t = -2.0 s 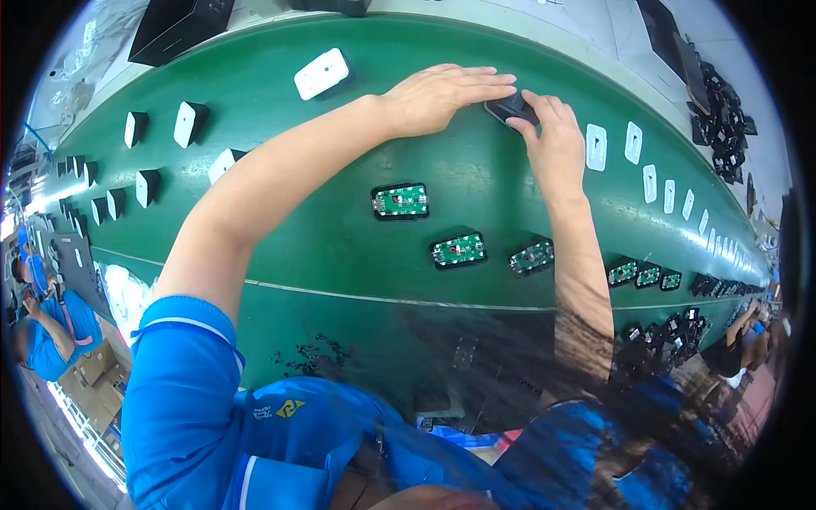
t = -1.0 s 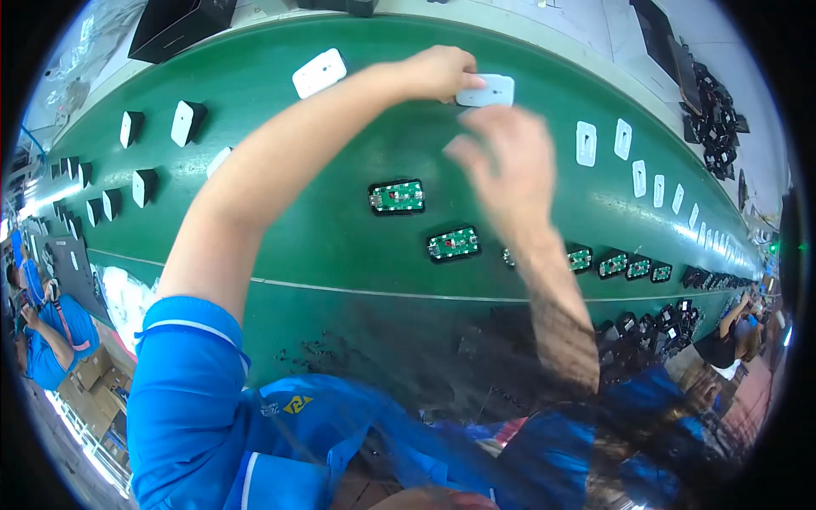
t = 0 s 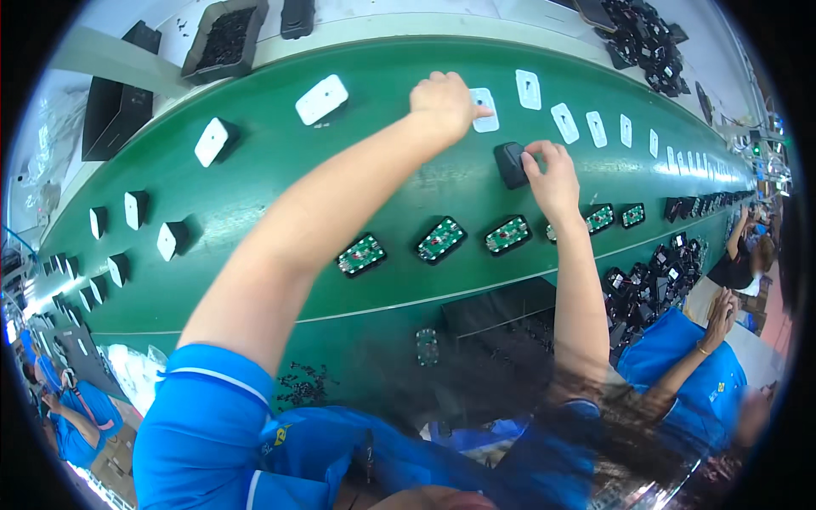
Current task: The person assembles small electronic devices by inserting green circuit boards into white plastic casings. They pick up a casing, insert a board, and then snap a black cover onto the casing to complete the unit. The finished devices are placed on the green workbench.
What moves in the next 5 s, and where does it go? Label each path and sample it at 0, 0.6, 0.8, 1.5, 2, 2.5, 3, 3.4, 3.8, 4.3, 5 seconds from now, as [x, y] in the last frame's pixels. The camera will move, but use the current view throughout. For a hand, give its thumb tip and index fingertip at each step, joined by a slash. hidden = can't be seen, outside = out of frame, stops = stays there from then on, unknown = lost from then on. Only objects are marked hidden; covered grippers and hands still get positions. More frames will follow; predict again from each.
black device housing with circuit board: [513, 164] [509, 139] [475, 123] [472, 125] [458, 111] [442, 96] stops
white plastic cover: [483, 110] [473, 126] [461, 129] [463, 108] [464, 95] [440, 86] stops
black device housing with circuit board: [361, 255] [361, 255] [361, 255] [361, 255] [361, 255] [395, 217] [530, 163] [558, 143] [523, 145] [513, 146] hidden
white plastic cover: [528, 89] [528, 89] [528, 89] [528, 89] [528, 89] [528, 89] [526, 115] [524, 133] [511, 151] [473, 156] [418, 165]
left hand: [490, 113]/[446, 91] [451, 127]/[478, 102] [438, 119]/[475, 96] [432, 124]/[472, 108] [459, 92]/[451, 75] [450, 64]/[421, 48] [540, 110]/[509, 74] [498, 133]/[515, 113] [474, 138]/[523, 128] [470, 141]/[513, 132] [406, 163]/[399, 158]
right hand: [524, 155]/[535, 152] [517, 161]/[522, 133] [489, 137]/[490, 110] [483, 135]/[482, 109] [428, 195]/[433, 160] [400, 237]/[404, 197] [529, 177]/[543, 154] [555, 160]/[565, 135] [529, 156]/[533, 130] [524, 160]/[521, 135] [426, 281]/[415, 248]

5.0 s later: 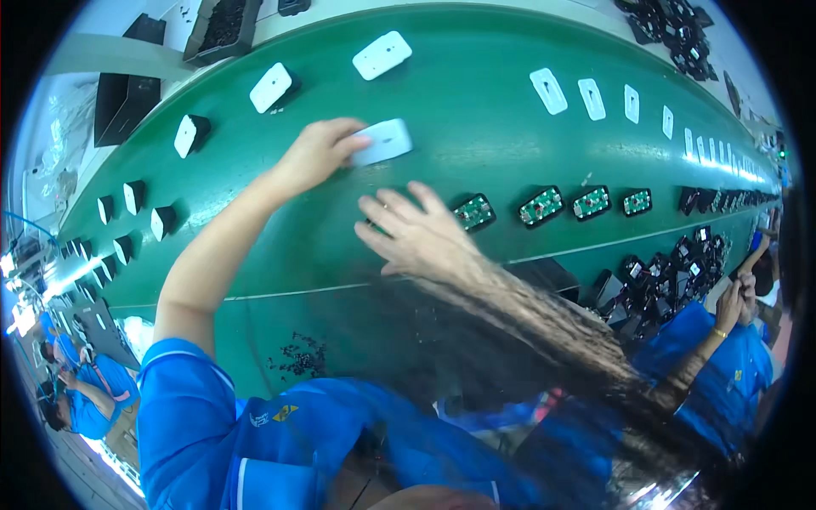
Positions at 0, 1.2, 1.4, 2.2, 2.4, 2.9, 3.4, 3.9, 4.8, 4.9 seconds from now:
white plastic cover: [380, 142] [327, 142] stops
black device housing with circuit board: hidden [582, 145] [585, 141] [510, 91] [508, 93] [518, 88] [510, 89] [501, 90] [412, 164] [412, 164]
white plastic cover: [548, 91] [528, 88] [532, 91] [505, 102] [506, 99] [509, 93] [511, 87] [503, 74] [406, 162] [406, 162]
left hand: [367, 140]/[365, 135] [522, 127]/[535, 105] [523, 113]/[523, 81] [458, 93]/[504, 72] [454, 99]/[505, 77] [494, 110]/[506, 73] [506, 79]/[488, 76] [488, 61]/[463, 50] [347, 390]/[356, 387] [349, 390]/[359, 392]
right hand: [386, 261]/[370, 227] [583, 162]/[589, 134] [590, 153]/[596, 129] [526, 99]/[518, 75] [529, 102]/[516, 79] [526, 98]/[517, 74] [514, 75]/[515, 65] [679, 82]/[663, 59] [383, 361]/[386, 359] [371, 362]/[376, 355]

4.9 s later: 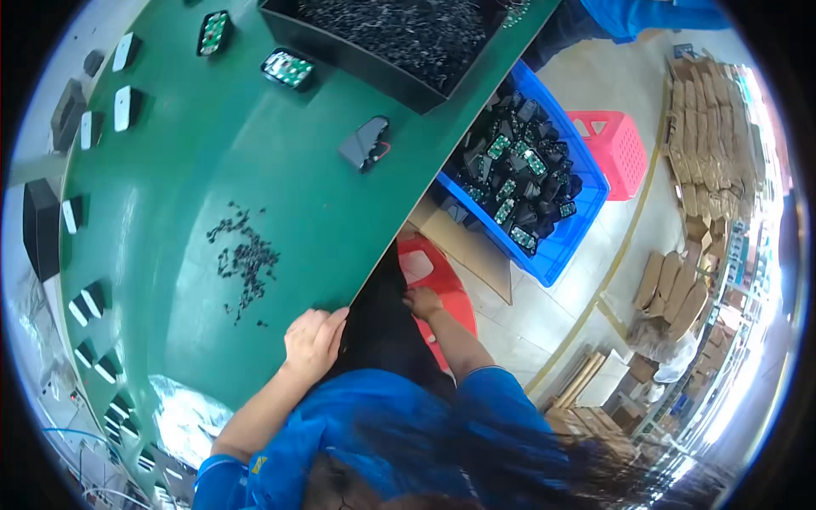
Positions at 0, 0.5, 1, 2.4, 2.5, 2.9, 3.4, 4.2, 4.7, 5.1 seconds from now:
white plastic cover: hidden hidden hidden [211, 406] [226, 384] [245, 357] [249, 347] [230, 326] [228, 338] [212, 359]
red plastic stool: [433, 291] [421, 315] hidden [344, 333] [344, 333] [344, 333] [344, 333] [344, 333] [344, 333] hidden
handful of small black plastic pins: hidden hidden hidden hidden hidden hidden hidden outside [201, 303] [193, 328]
left hand: [342, 321]/[345, 309] [314, 372]/[322, 359] [344, 332]/[351, 309] [219, 415]/[183, 408] [233, 394]/[206, 375] [244, 369]/[227, 353] [247, 359]/[231, 343] [224, 343]/[217, 328] [224, 354]/[216, 340] [214, 373]/[204, 363]
right hand: [403, 302]/[404, 293] [384, 301]/[392, 303] [427, 252]/[432, 250] [246, 290]/[239, 290] [244, 287]/[238, 287] [286, 274]/[265, 262] [395, 13]/outside outside [214, 265]/[211, 257] [212, 296]/[203, 272]

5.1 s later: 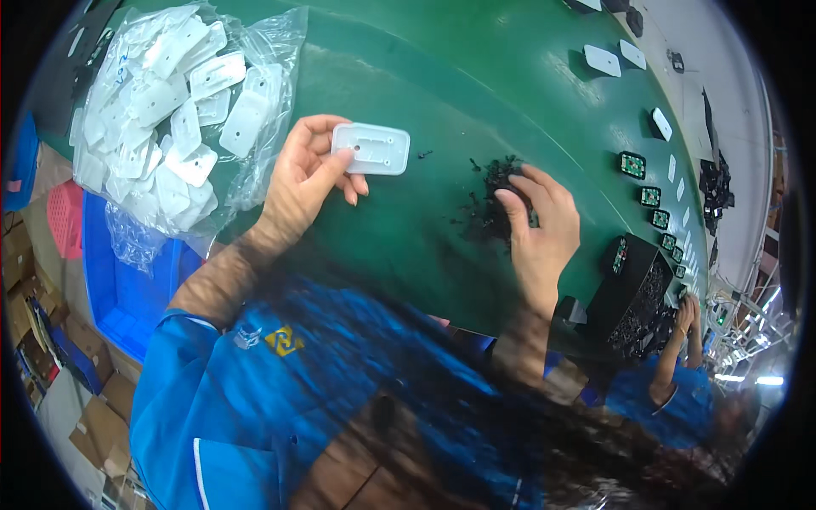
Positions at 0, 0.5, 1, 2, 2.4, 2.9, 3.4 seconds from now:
white plastic cover: [371, 149] [360, 142] [389, 150] [448, 179] [448, 184] [435, 203] [402, 176]
handful of small black plastic pins: [507, 189] [516, 200] [526, 215] stops
small black plastic pin: hidden hidden [446, 157] [438, 189] [436, 188] [430, 199] [393, 168]
left hand: [347, 151]/[348, 125] [335, 146]/[333, 116] [373, 163]/[389, 151] [421, 195]/[431, 177] [426, 199]/[428, 192] [423, 211]/[418, 208] [368, 154]/[384, 128]
right hand: [497, 191]/[519, 182] [461, 168]/[467, 149] [454, 163]/[459, 156] [446, 196]/[456, 197] [435, 198]/[447, 207] [434, 213]/[446, 200] [462, 180]/[471, 161]

